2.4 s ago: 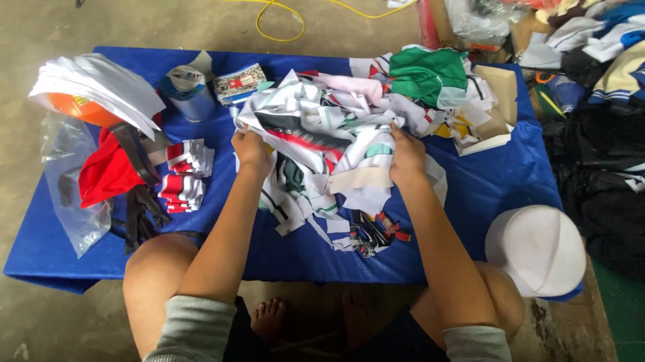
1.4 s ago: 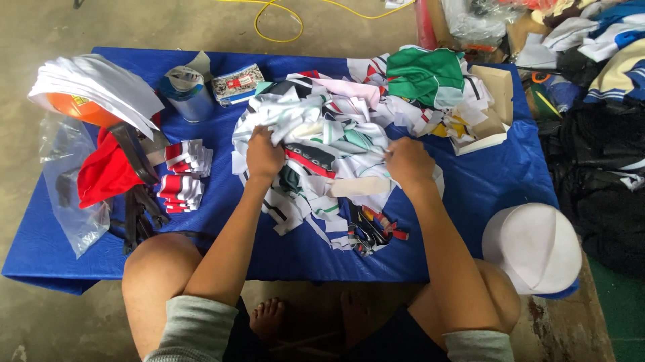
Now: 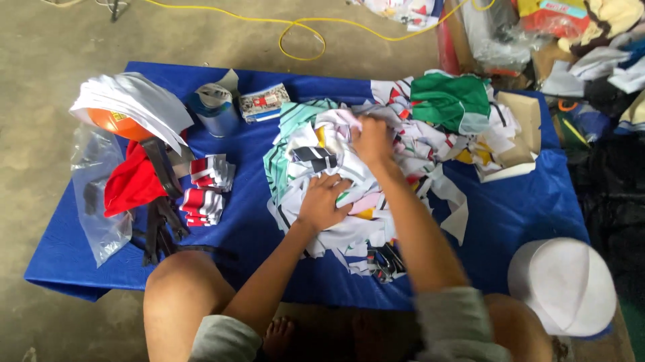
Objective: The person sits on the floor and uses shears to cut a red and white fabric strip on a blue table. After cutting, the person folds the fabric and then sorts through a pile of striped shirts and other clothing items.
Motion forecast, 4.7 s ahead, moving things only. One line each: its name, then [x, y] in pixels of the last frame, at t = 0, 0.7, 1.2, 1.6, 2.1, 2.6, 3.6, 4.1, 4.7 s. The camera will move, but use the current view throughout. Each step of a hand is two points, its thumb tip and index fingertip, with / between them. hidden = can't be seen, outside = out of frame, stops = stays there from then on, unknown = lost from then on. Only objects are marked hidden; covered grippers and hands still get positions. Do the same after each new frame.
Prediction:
bunch of white patterned fabric scraps: [338, 181] [352, 192] [360, 192] [412, 178] [416, 182] [414, 176] [432, 178] [441, 172] [441, 172]
mint green striped fabric panel: [285, 141] [285, 141] [285, 141] [285, 141] [285, 141] [285, 141] [322, 174] [317, 186] [295, 164]
left hand: [350, 207]/[350, 186] [352, 204]/[340, 196] [368, 193]/[367, 194] [357, 196]/[336, 156] [378, 183]/[368, 158] [301, 149]/[308, 150] [250, 98]/[272, 116] [327, 228]/[327, 174] [250, 110]/[260, 120]
right hand: [354, 127]/[357, 125] [350, 226]/[340, 177] [368, 215]/[357, 168] [446, 158]/[458, 137] [408, 173]/[406, 157] [396, 204]/[425, 142] [418, 192]/[420, 162] [384, 200]/[379, 162] [417, 164]/[402, 147]

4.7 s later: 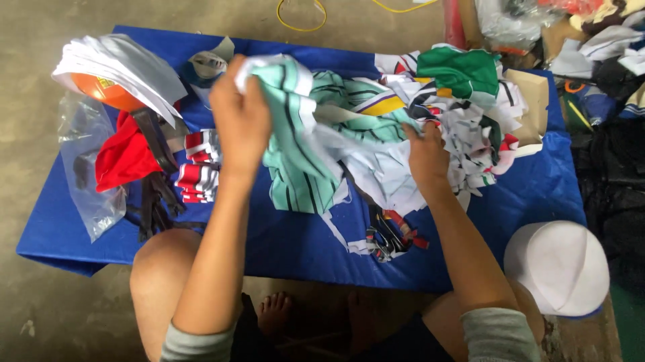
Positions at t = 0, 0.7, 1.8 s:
mint green striped fabric panel: [300, 136] [258, 127] [311, 185]
left hand: [249, 79]/[260, 90] [203, 74]/[213, 68] [393, 172]/[380, 124]
right hand: [419, 144]/[405, 125] [419, 127]/[412, 133] [385, 172]/[377, 150]

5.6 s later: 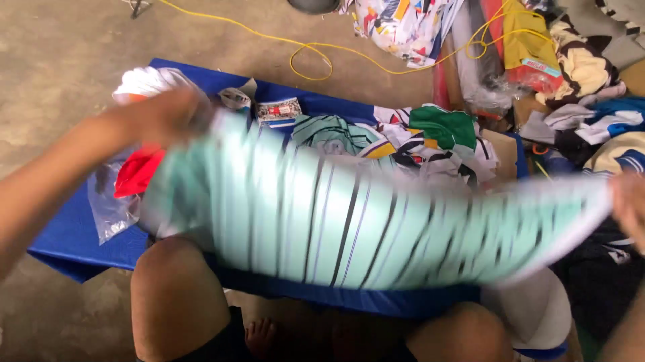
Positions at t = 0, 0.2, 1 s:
mint green striped fabric panel: [348, 221] [370, 150] [362, 184]

